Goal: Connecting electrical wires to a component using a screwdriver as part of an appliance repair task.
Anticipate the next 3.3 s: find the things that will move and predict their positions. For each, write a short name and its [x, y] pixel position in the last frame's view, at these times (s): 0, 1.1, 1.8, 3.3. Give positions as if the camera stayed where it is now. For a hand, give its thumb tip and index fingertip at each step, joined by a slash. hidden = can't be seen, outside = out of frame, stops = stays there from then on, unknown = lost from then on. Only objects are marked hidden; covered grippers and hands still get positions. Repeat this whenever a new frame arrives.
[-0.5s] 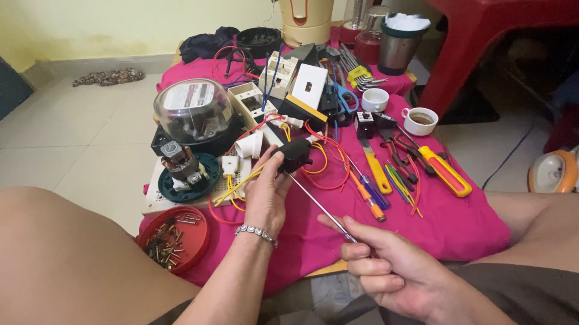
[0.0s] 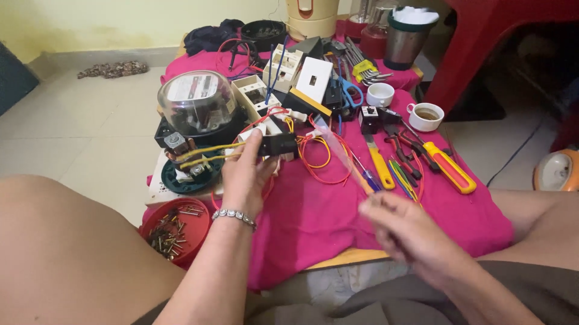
black switch with yellow wires: [278, 144] [326, 201] [325, 203] [338, 194]
long screwdriver with dark red handle: [360, 181] [339, 194] [342, 198] [353, 197]
left hand: [255, 134]/[262, 137] [317, 173]/[319, 172] [315, 172]/[314, 170] [325, 179]/[323, 170]
right hand: [365, 207]/[362, 216] [337, 205]/[326, 198] [336, 204]/[324, 196] [351, 193]/[336, 193]

